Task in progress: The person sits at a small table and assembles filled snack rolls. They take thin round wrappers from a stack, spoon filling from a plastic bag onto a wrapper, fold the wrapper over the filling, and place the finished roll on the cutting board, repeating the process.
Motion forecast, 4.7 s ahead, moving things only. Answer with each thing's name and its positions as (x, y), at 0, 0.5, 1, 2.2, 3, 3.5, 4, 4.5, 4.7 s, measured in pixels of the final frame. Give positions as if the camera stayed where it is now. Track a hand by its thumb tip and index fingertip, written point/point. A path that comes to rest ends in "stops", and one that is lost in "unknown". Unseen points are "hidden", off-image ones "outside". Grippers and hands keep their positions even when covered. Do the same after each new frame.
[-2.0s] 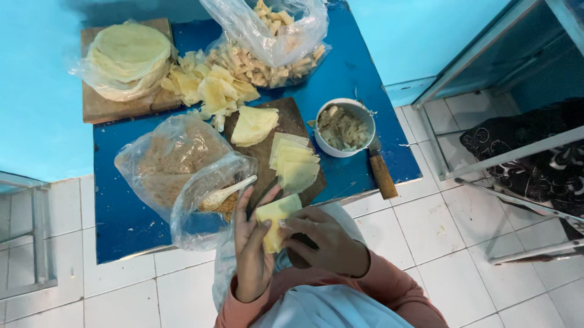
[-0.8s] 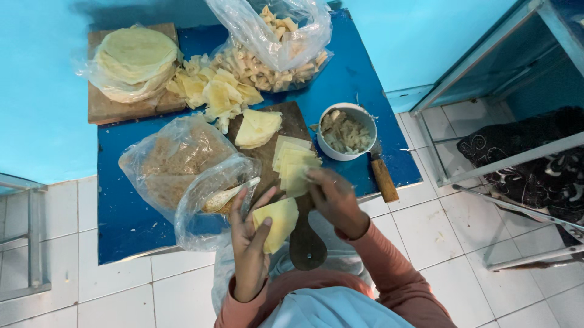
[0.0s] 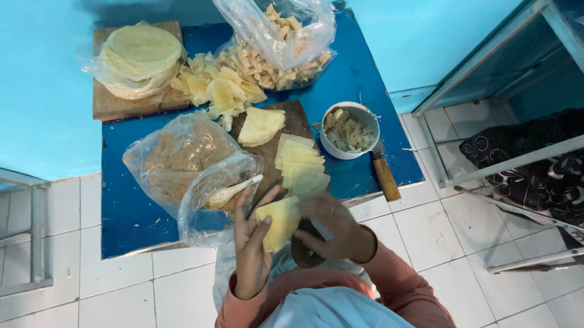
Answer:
small stack of yellow wrappers: (278, 221) (277, 221) (278, 222) (280, 218) (272, 218) (294, 172) (258, 123) stops
thin yellow wrapper sheet: hidden (282, 210) (281, 209) (319, 186) (312, 191) stops
left hand: (268, 218)/(252, 185) (271, 215)/(256, 182) (272, 213)/(256, 181) (276, 218)/(253, 181) (266, 219)/(242, 182) (278, 210)/(244, 181) (272, 214)/(242, 186) (286, 213)/(265, 185) (286, 215)/(266, 186)
right hand: (299, 231)/(300, 212) (292, 235)/(282, 222) (292, 242)/(282, 222) (329, 181)/(346, 162) (302, 214)/(307, 187) (303, 173)/(297, 130) (312, 104)/(311, 78) (355, 162)/(348, 138) (351, 157)/(347, 142)

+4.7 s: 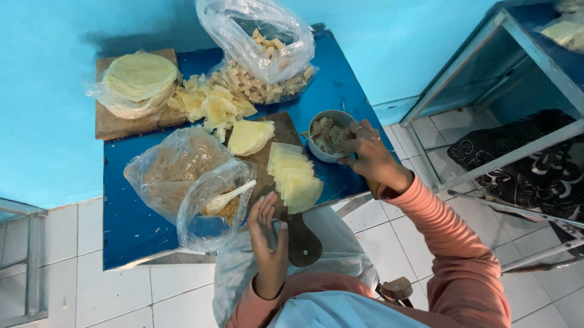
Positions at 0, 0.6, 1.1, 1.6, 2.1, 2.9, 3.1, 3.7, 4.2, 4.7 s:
small lump of pale paste: hidden (344, 142) (321, 173) (297, 180) (296, 184) (289, 172) (286, 168) (287, 160) (285, 161) (282, 162)
left hand: (283, 225)/(262, 197) (284, 223)/(271, 199) (293, 219)/(295, 202) (300, 222)/(295, 200) (301, 222)/(296, 201) (303, 221)/(298, 197) (303, 221)/(298, 198) (303, 220)/(298, 198) (303, 220)/(298, 198) (291, 194)/(283, 175)
right hand: (343, 166)/(338, 151) (342, 164)/(343, 141) (336, 186)/(326, 170) (312, 197)/(297, 178) (324, 196)/(300, 185) (311, 179)/(289, 168) (309, 175)/(287, 164) (308, 167)/(288, 157) (304, 162)/(291, 149) (301, 169)/(282, 160)

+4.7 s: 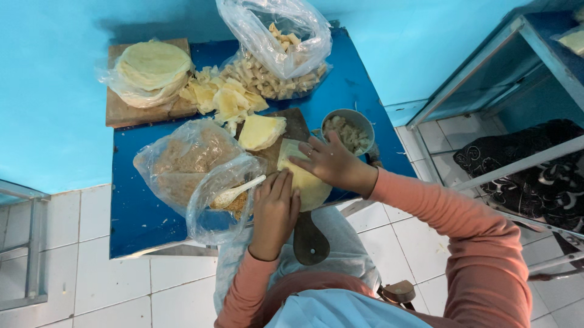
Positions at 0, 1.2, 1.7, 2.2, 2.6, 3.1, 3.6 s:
small lump of pale paste: (289, 159) (296, 140) (297, 142) (295, 139) (291, 147) (300, 135) (288, 140)
right hand: (308, 167)/(289, 157) (312, 151)/(296, 138) (314, 149)/(298, 141) (312, 149)/(301, 135) (311, 153)/(291, 147) (317, 148)/(304, 141) (307, 146)/(289, 139)

